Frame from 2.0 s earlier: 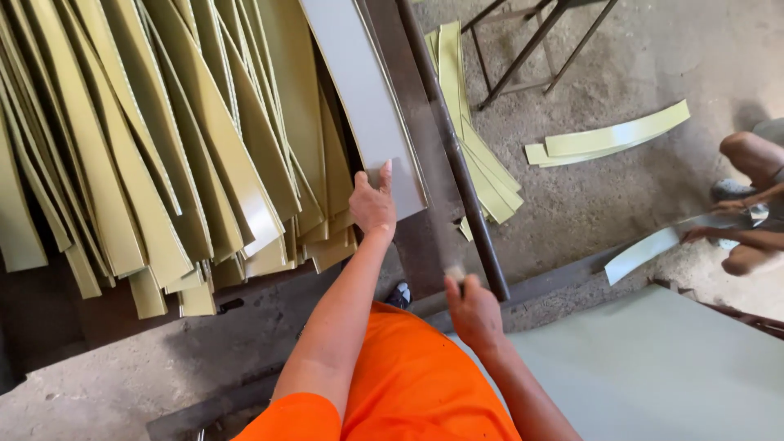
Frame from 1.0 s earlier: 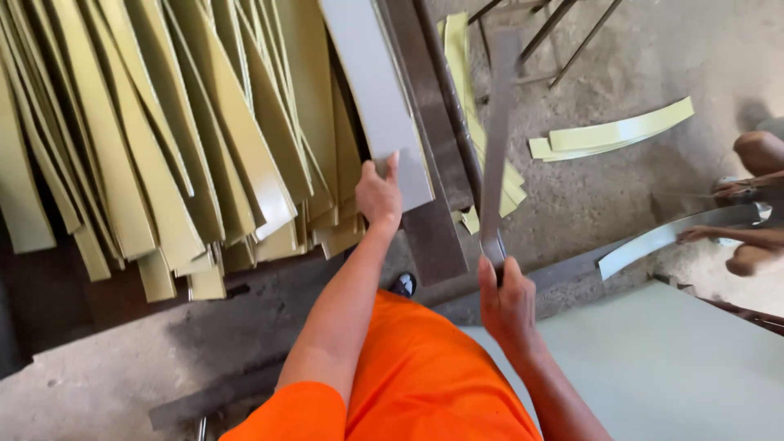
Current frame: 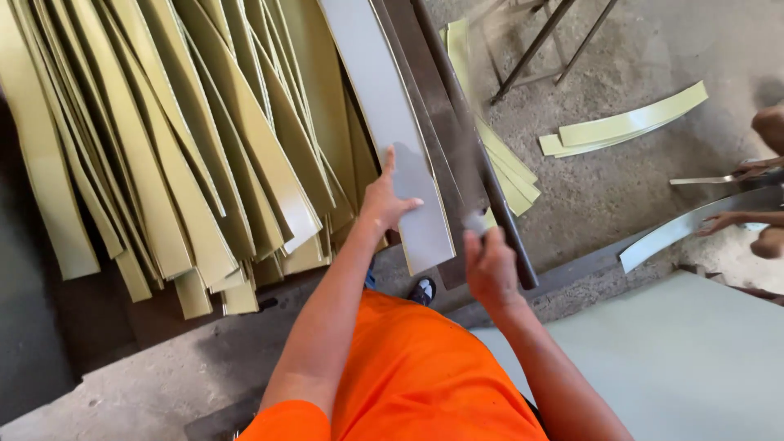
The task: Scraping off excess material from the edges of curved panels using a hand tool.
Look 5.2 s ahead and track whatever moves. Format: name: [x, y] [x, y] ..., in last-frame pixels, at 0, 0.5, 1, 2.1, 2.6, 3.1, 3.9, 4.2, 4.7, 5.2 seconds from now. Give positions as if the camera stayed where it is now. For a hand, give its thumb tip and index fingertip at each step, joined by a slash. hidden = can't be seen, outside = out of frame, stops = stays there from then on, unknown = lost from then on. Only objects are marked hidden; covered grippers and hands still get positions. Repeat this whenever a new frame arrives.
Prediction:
flat metal hand tool with bent handle: [466, 141] [443, 178] [437, 181] [447, 111] [438, 189] [488, 192] [486, 174] [432, 204] [444, 127] [403, 113]
curved panel, grey face and yellow back: [371, 80] [368, 81] [373, 97] [377, 94] [390, 149] [392, 202] [402, 190] [399, 200] [401, 194] [405, 201]
left hand: [420, 204]/[387, 144] [421, 201]/[387, 142] [412, 211]/[381, 153] [405, 188]/[372, 120] [422, 265]/[393, 197] [392, 200]/[360, 130] [404, 202]/[376, 132] [395, 191]/[362, 117] [382, 143]/[348, 57] [383, 140]/[350, 56]
right hand: [471, 234]/[483, 245] [463, 247]/[482, 260] [452, 263]/[472, 277] [453, 194]/[471, 214] [444, 274]/[462, 292] [464, 283]/[475, 303] [460, 269]/[473, 287] [443, 275]/[462, 292] [434, 215]/[451, 232] [427, 184]/[449, 199]

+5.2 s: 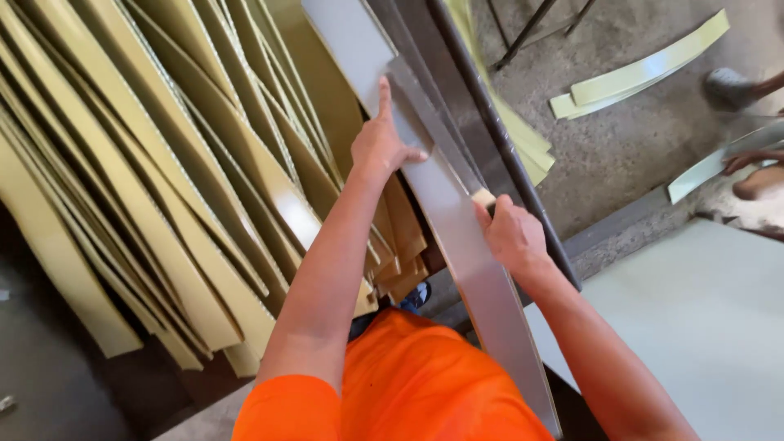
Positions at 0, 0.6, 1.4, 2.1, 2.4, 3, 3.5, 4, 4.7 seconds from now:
flat metal hand tool with bent handle: [439, 132] [461, 108] [425, 66] [422, 78] [461, 129] [499, 222] [495, 259] [636, 147] [539, 193]
curved panel, grey face and yellow back: [456, 227] [458, 217] [455, 217] [455, 227] [458, 233] [457, 234] [496, 229] [579, 153] [518, 63]
left hand: [422, 166]/[374, 81] [414, 142]/[365, 57] [413, 147]/[365, 61] [413, 149]/[363, 63] [419, 148]/[373, 60] [418, 147]/[371, 58] [417, 115]/[385, 53] [462, 186]/[429, 153] [457, 188]/[426, 162]
right hand: [476, 206]/[501, 217] [472, 182]/[494, 194] [447, 131]/[469, 144] [447, 146]/[471, 160] [482, 199]/[503, 215] [510, 289]/[530, 304] [534, 335]/[547, 326] [604, 213]/[616, 231] [537, 231]/[540, 238]

